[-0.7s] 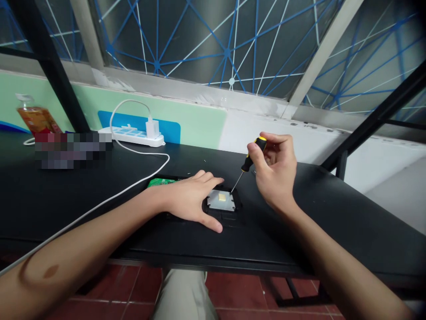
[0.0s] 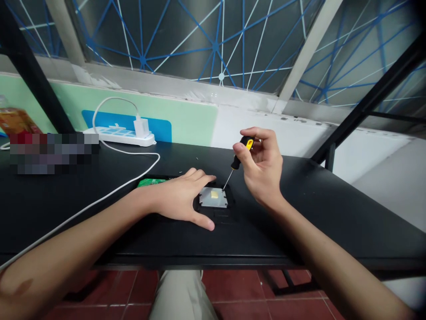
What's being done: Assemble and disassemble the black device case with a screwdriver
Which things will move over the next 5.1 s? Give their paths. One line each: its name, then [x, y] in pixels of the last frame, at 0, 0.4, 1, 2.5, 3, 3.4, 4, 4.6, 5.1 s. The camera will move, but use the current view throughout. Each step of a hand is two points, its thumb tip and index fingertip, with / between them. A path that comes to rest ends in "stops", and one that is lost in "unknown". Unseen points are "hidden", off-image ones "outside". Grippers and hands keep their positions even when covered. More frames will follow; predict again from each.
left hand: [215, 228]/[217, 178] [215, 229]/[217, 178] [215, 229]/[218, 179] [214, 230]/[217, 186] stops
right hand: [236, 145]/[242, 133] [255, 142]/[244, 131] [240, 146]/[245, 124] [254, 143]/[245, 130] [250, 144]/[244, 130] [235, 149]/[239, 131] [236, 148]/[241, 130] [238, 147]/[243, 131] [235, 148]/[240, 135]

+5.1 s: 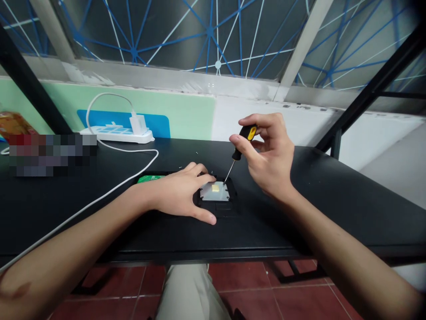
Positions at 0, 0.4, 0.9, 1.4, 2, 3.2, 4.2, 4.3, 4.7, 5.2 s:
black and yellow screwdriver: [240, 148] [240, 147] [240, 148] [242, 148] [241, 146] [247, 140] [242, 141] [245, 140] [250, 141] [251, 150]
left hand: [217, 223]/[219, 181] [217, 223]/[219, 181] [217, 224]/[219, 181] [218, 223]/[219, 181] [216, 223]/[219, 181] [216, 224]/[219, 181] [217, 200]/[216, 174] [216, 199]/[215, 175] [216, 199]/[215, 177] [213, 227]/[217, 182]
right hand: [234, 138]/[240, 123] [249, 132]/[243, 115] [254, 131]/[242, 116] [254, 132]/[248, 113] [247, 134]/[246, 113] [249, 130]/[261, 111] [243, 132]/[256, 116] [245, 131]/[258, 114] [254, 129]/[264, 108] [255, 132]/[258, 107]

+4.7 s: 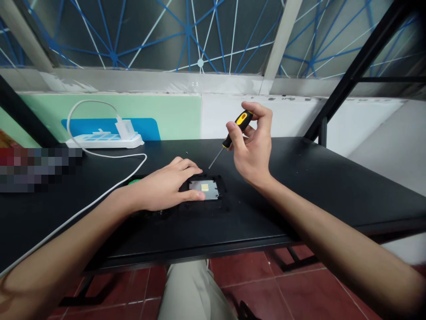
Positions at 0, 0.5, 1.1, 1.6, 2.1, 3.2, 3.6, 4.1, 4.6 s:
black and yellow screwdriver: [232, 136] [231, 145] [225, 149] [222, 153] stops
left hand: [205, 196]/[205, 175] [203, 224]/[207, 180] [204, 222]/[208, 179] stops
right hand: [233, 125]/[242, 103] [232, 127]/[234, 103] [222, 136]/[225, 112] [217, 140]/[220, 116] [221, 138]/[225, 114] [234, 127]/[223, 121] [224, 134]/[222, 123] [228, 132]/[225, 123] [234, 129]/[222, 121]

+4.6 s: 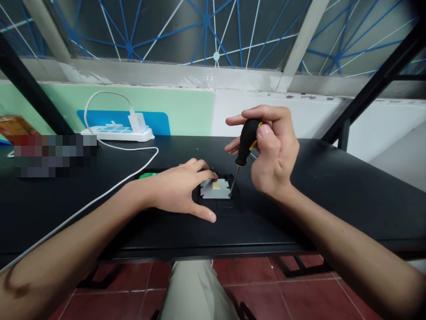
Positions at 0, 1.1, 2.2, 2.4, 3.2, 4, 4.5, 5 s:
right hand: [259, 125]/[244, 115] [255, 123]/[243, 113] [258, 123]/[245, 114] [257, 126]/[245, 114] [240, 129]/[243, 117] [236, 132]/[245, 115] [244, 129]/[245, 114] [264, 122]/[247, 110]

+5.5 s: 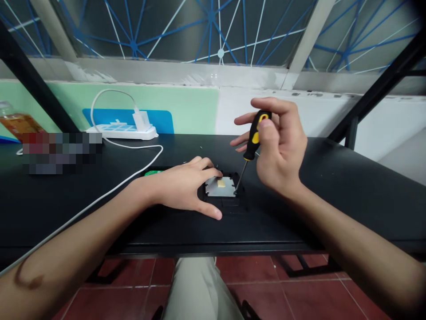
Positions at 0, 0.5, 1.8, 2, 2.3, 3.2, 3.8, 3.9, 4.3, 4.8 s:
black and yellow screwdriver: [252, 146] [251, 147] [260, 137] [263, 132] [259, 132] [257, 131] [246, 141] [246, 143] [240, 148] [241, 147]
left hand: [222, 218]/[224, 179] [222, 218]/[224, 179] [221, 218]/[225, 179] [221, 222]/[226, 179] [223, 209]/[225, 174] [221, 180]/[221, 167] [226, 224]/[220, 185] [229, 226]/[221, 185] stops
right hand: [265, 120]/[254, 104] [261, 122]/[251, 105] [261, 119]/[269, 93] [264, 116]/[278, 94] [255, 119]/[272, 101] [253, 120]/[272, 101] [235, 133]/[257, 99] [232, 136]/[252, 101] [225, 142]/[241, 108] [227, 140]/[243, 108]

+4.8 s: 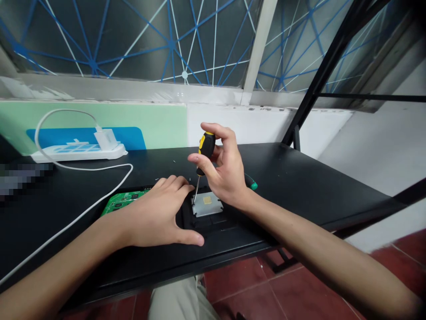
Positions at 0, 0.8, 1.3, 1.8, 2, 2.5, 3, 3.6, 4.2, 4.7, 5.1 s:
right hand: [189, 158]/[200, 128] [187, 159]/[196, 129] [189, 156]/[191, 131] [189, 160]/[191, 134] [192, 154]/[189, 131] [185, 160]/[187, 138] [187, 158]/[188, 137] [191, 158]/[187, 138] [199, 153]/[188, 132] [200, 151]/[193, 132] [192, 155]/[194, 133]

